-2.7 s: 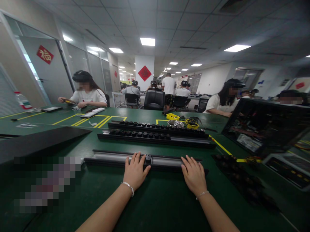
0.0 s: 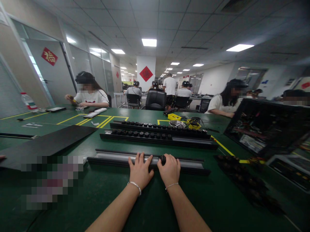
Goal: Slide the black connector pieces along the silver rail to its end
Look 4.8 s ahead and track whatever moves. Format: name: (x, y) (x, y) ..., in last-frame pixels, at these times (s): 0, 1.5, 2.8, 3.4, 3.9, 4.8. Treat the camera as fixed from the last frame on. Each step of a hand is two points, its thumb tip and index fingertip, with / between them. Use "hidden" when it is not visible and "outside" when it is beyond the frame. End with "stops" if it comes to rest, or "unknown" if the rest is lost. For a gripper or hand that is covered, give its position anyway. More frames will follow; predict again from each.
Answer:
black connector piece: (163, 160) (173, 160) (182, 160) (189, 161) (194, 161) (204, 162)
left hand: (152, 170)/(151, 156) (152, 169)/(151, 156) (149, 169)/(148, 163) stops
right hand: (161, 160)/(163, 156) (172, 161)/(175, 155) (181, 162)/(183, 155) (187, 161)/(189, 155) (192, 161)/(195, 156) (200, 162)/(204, 158)

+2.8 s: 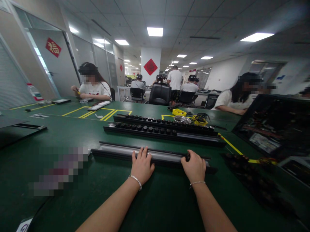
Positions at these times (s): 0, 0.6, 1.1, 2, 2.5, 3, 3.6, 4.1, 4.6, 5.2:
black connector piece: (187, 157) (194, 157) (200, 158) (210, 159) (213, 159) (217, 160) (234, 161) hidden hidden hidden
shorter silver and black rail: (152, 157) (152, 157) (152, 157) (152, 157) (152, 157) (152, 157) (152, 157) (152, 157) (152, 157) (147, 151)
left hand: (153, 163)/(151, 157) (153, 163)/(151, 157) (153, 164)/(151, 157) (153, 163)/(151, 158) (153, 163)/(151, 158) (153, 163)/(151, 158) (152, 163)/(151, 158) (152, 163)/(150, 158) (156, 164)/(157, 157) (160, 161)/(160, 153)
right hand: (186, 158)/(188, 151) (192, 158)/(195, 152) (198, 158)/(201, 152) (206, 159)/(210, 155) (208, 159)/(212, 156) (212, 160)/(216, 157) (227, 159)/(233, 156) unknown

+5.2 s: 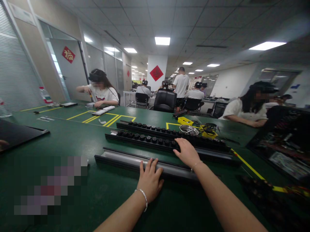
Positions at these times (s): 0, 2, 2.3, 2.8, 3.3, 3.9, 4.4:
shorter silver and black rail: (150, 167) (157, 147) stops
long silver and black rail with connectors: (170, 148) (156, 155) (153, 162) (148, 169) stops
black connector piece: hidden hidden hidden hidden (154, 166) (165, 168) (170, 168)
left hand: (163, 180)/(163, 170) (162, 160)/(163, 154) (155, 187)/(160, 181) (137, 171)/(141, 158) (139, 170)/(141, 157) (156, 172)/(161, 163) (156, 176)/(162, 169)
right hand: (175, 149)/(175, 140) (149, 157)/(151, 142) (144, 163)/(147, 149) (142, 171)/(143, 159) (159, 164)/(160, 157) (163, 167)/(165, 165) (169, 168)/(169, 167)

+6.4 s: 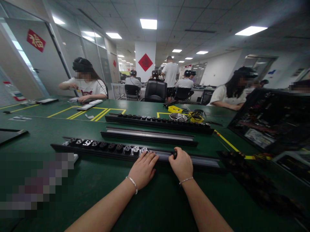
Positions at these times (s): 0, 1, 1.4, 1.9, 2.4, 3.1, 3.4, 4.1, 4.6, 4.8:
black connector piece: (174, 155) (180, 155) (182, 155) (185, 156) (189, 156) (200, 157) (203, 158) (208, 159) (213, 160) (214, 160)
left hand: (155, 169)/(159, 157) (151, 163)/(153, 157) (150, 162)/(151, 158) (150, 162)/(150, 157) stops
right hand: (174, 155)/(175, 149) (180, 156)/(180, 149) (181, 156)/(181, 150) (183, 156)/(184, 151) (187, 157)/(188, 151) (198, 158)/(199, 152) (200, 158)/(201, 153) (204, 159)/(206, 154) (210, 160)/(212, 155) (211, 160)/(213, 155)

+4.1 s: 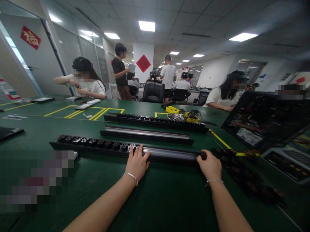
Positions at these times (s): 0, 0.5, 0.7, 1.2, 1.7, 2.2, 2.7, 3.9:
black connector piece: (203, 155) (208, 156) (209, 156) (214, 157) (216, 158) (220, 158) (219, 157) (225, 156)
right hand: (200, 155)/(202, 151) (205, 156)/(207, 152) (205, 156)/(207, 152) (209, 157)/(212, 153) (212, 157)/(214, 153) (215, 157)/(217, 153) (214, 158)/(213, 153) (221, 158)/(218, 155)

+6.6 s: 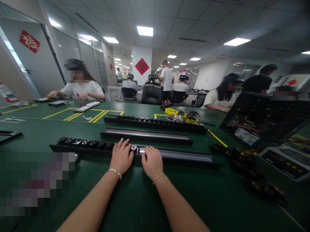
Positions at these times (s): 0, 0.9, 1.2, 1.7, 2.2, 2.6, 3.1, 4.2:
black connector piece with silver top: (135, 149) (136, 149) (137, 149) (139, 149) (141, 150) (142, 150) (143, 150) (147, 151)
left hand: (132, 152)/(132, 146) (133, 152)/(136, 148) (135, 152)/(137, 148) (137, 154)/(139, 148) (139, 155)/(141, 148) (141, 158)/(141, 148) (139, 159)/(141, 148) (141, 161)/(144, 151)
right hand: (144, 155)/(143, 149) (144, 161)/(140, 152) (144, 162)/(140, 153) (145, 161)/(142, 153) (146, 160)/(143, 153) (147, 160)/(143, 153) (148, 161)/(144, 155) (148, 155)/(149, 148)

